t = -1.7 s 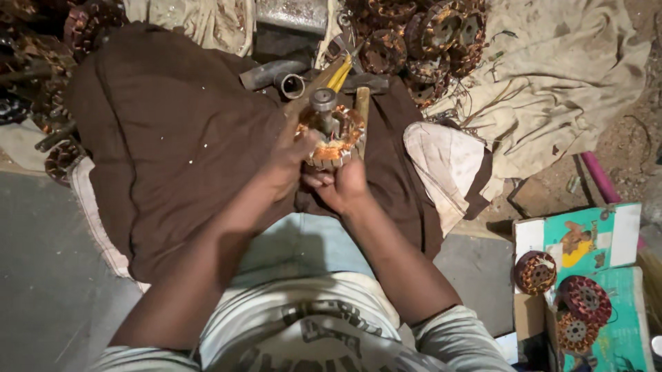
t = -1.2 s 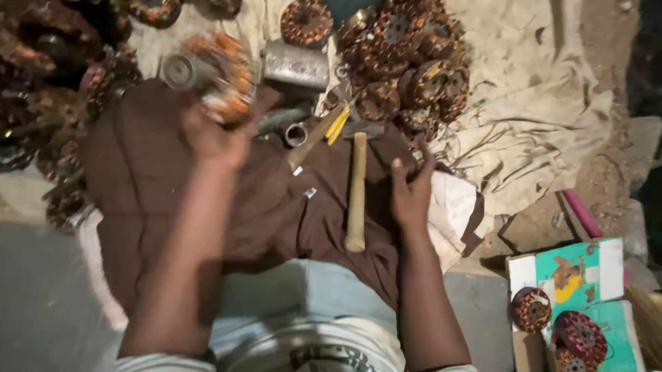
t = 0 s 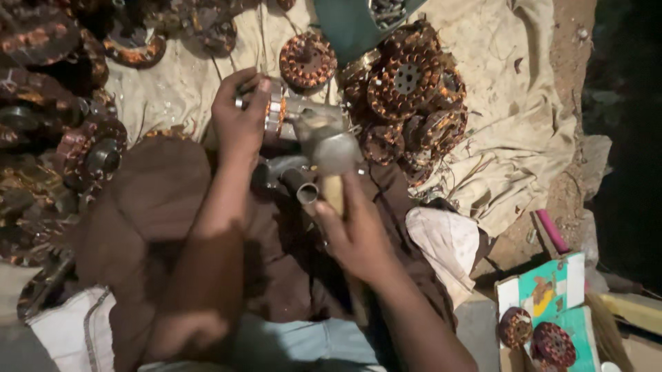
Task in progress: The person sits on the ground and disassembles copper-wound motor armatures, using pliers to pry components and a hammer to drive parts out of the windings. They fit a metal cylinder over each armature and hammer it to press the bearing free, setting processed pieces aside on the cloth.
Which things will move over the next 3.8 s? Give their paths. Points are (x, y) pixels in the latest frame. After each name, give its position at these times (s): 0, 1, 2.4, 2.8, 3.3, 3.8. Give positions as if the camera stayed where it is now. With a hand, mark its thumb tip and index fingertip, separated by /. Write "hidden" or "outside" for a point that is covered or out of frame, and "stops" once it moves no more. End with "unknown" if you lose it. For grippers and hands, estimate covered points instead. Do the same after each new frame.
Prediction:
bright copper-wound armature: (273, 110) (258, 121) (262, 114) (267, 118) (263, 123) (262, 121)
large wooden-handled hammer: (335, 202) (315, 170) (393, 197) (371, 192) (381, 178) (336, 170)
left hand: (268, 83)/(255, 71) (256, 84)/(254, 82) (253, 82)/(252, 82) (265, 92)/(253, 79) stops
right hand: (324, 205)/(348, 163) (315, 187)/(324, 154) (383, 170)/(388, 164) (361, 189)/(363, 171) (373, 186)/(372, 161) (329, 179)/(339, 151)

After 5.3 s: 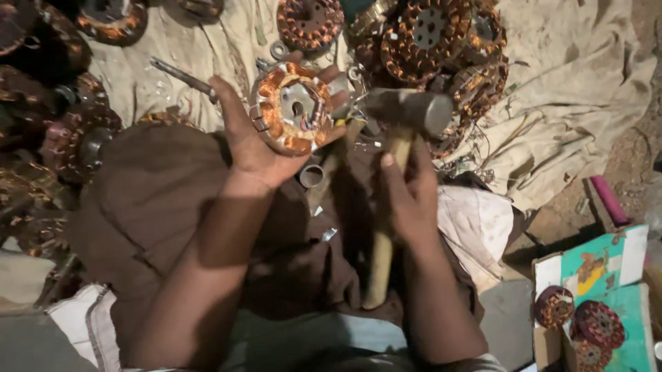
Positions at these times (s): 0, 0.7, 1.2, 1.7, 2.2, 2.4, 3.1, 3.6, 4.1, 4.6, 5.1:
bright copper-wound armature: (293, 109) (294, 90) (310, 115) (286, 162) (295, 145) (301, 143) (300, 143) (302, 148) (309, 148) (306, 143) (295, 139)
large wooden-handled hammer: (394, 176) (368, 229) stops
yellow-handled pliers: hidden hidden (356, 144) (355, 192) (340, 179) (342, 167) (329, 177) (337, 188) (341, 161) (361, 146) (352, 168)
left hand: (217, 85)/(296, 60) (271, 76)/(295, 45) (284, 102)/(314, 67) (242, 145)/(273, 127) (286, 135)/(285, 104) (298, 138)/(295, 106) (291, 136)/(293, 107) (291, 143)/(305, 110) (275, 127)/(301, 96) (287, 137)/(291, 100) (278, 134)/(281, 85)
right hand: (386, 162)/(393, 141) (335, 123)/(348, 92) (386, 167)/(387, 150) (369, 171)/(355, 166) (367, 194)/(367, 169) (354, 187)/(354, 169) (325, 190)/(316, 192) (345, 197)/(311, 192) (334, 182)/(351, 158) (349, 158)/(363, 150) (348, 192)/(347, 172)

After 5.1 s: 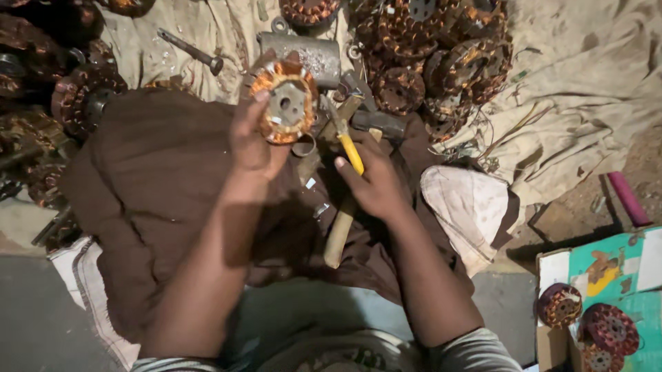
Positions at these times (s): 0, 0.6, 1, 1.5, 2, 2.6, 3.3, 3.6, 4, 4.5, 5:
bright copper-wound armature: (284, 103) (283, 102) (286, 99) (291, 103) (286, 103) (287, 111) (254, 85) (265, 89) (279, 93) (300, 69) (314, 50)
yellow-handled pliers: (346, 143) (351, 133) (341, 135) (341, 133) (337, 144) (328, 169) (337, 148) (332, 155) (334, 155) (346, 144) (346, 115)
left hand: (266, 94)/(274, 51) (291, 112)/(278, 58) (299, 112)/(288, 62) (303, 118)/(291, 65) (278, 97)/(275, 51) (246, 88)/(284, 56) (191, 79)/(225, 36) (209, 75)/(242, 39) (258, 75)/(267, 41) (229, 61)/(237, 28) (214, 60)/(221, 49)
right hand: (340, 164)/(340, 145) (354, 165)/(356, 136) (342, 160)/(348, 137) (343, 159)/(351, 138) (330, 152)/(330, 166) (346, 168)/(337, 197) (332, 169)/(325, 162) (329, 175)/(324, 171) (328, 171)/(331, 166) (341, 154)/(344, 154) (345, 127)/(350, 143)

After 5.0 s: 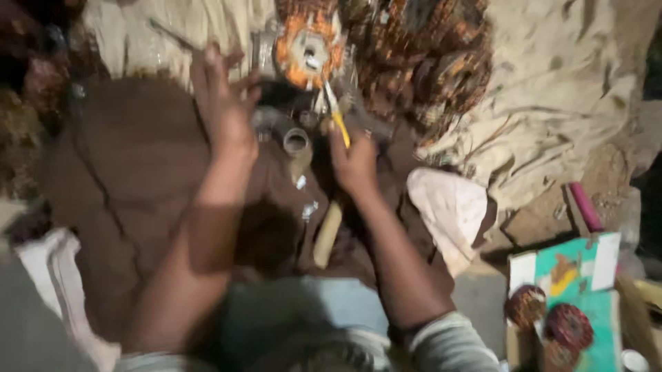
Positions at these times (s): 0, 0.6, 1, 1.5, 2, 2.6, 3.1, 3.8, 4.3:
bright copper-wound armature: (309, 51) (306, 58) outside (486, 16) stops
steel shaft with bearing: (180, 39) (180, 39) (180, 39) (180, 39) (195, 65) (195, 37) (285, 78) (275, 98) (275, 104)
yellow-handled pliers: (337, 117) (336, 121) (464, 83) (377, 125) (337, 134) (331, 128) (333, 128) (342, 90) (411, 111)
left hand: (209, 52)/(215, 42) (260, 62)/(257, 53) (247, 63)/(251, 59) (174, 9)/outside (200, 73)/(198, 55) outside/(181, 0) (257, 66)/(237, 56) (258, 40)/(277, 47) (263, 46)/(277, 53)
right hand: (335, 128)/(340, 145) (329, 136)/(335, 153) (439, 96)/(435, 103) (379, 141)/(380, 133) (339, 151)/(349, 153) (334, 143)/(347, 141) (319, 162)/(342, 136) (377, 93)/(354, 111) (406, 122)/(399, 88)

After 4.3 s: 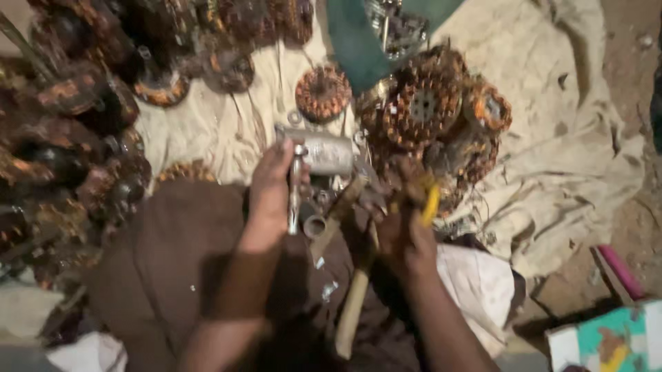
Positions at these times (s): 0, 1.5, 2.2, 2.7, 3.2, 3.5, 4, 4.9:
yellow-handled pliers: (426, 202) (335, 202) (338, 197) (341, 193) (339, 193) (338, 197) (326, 217) (342, 197)
left hand: (287, 143)/(299, 146) (289, 142)/(299, 144) (292, 142)/(300, 141) (296, 142)/(304, 145) (296, 142)/(303, 145) (297, 144)/(304, 146) (306, 149)/(320, 158) (298, 145)/(312, 150)
right hand: (422, 213)/(413, 179) (334, 223)/(341, 204) (338, 213)/(347, 196) (338, 212)/(349, 195) (337, 215)/(345, 196) (334, 218)/(347, 203) (351, 214)/(349, 253) (347, 223)/(348, 197)

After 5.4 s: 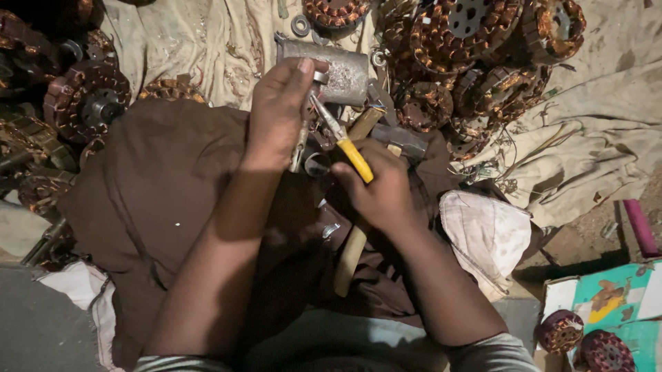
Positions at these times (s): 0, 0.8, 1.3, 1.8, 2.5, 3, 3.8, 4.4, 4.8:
steel shaft with bearing: (305, 122) (270, 42) (369, 123) hidden hidden hidden hidden hidden hidden
yellow-handled pliers: (344, 143) (366, 135) (352, 140) (342, 127) (342, 127) (342, 127) hidden hidden hidden
short grey metal pipe: (316, 162) (316, 162) (316, 162) (316, 162) (314, 142) (312, 149) (357, 131) (373, 125) hidden
dark copper-wound armature with shaft: outside outside outside outside outside outside (260, 70) (327, 82) (397, 106)
left hand: (308, 66)/(322, 74) (278, 53)/(261, 15) (363, 120)/(372, 96) (275, 32)/(280, 14) outside outside (212, 47)/(256, 24) (280, 27)/(301, 48) (379, 153)/(399, 85)
right hand: (339, 168)/(348, 153) (368, 143)/(357, 147) (354, 163)/(352, 170) (469, 9)/outside (310, 163)/(334, 126) (311, 167)/(309, 129) (391, 141)/(378, 122) (388, 144)/(395, 118) (385, 108)/(367, 95)

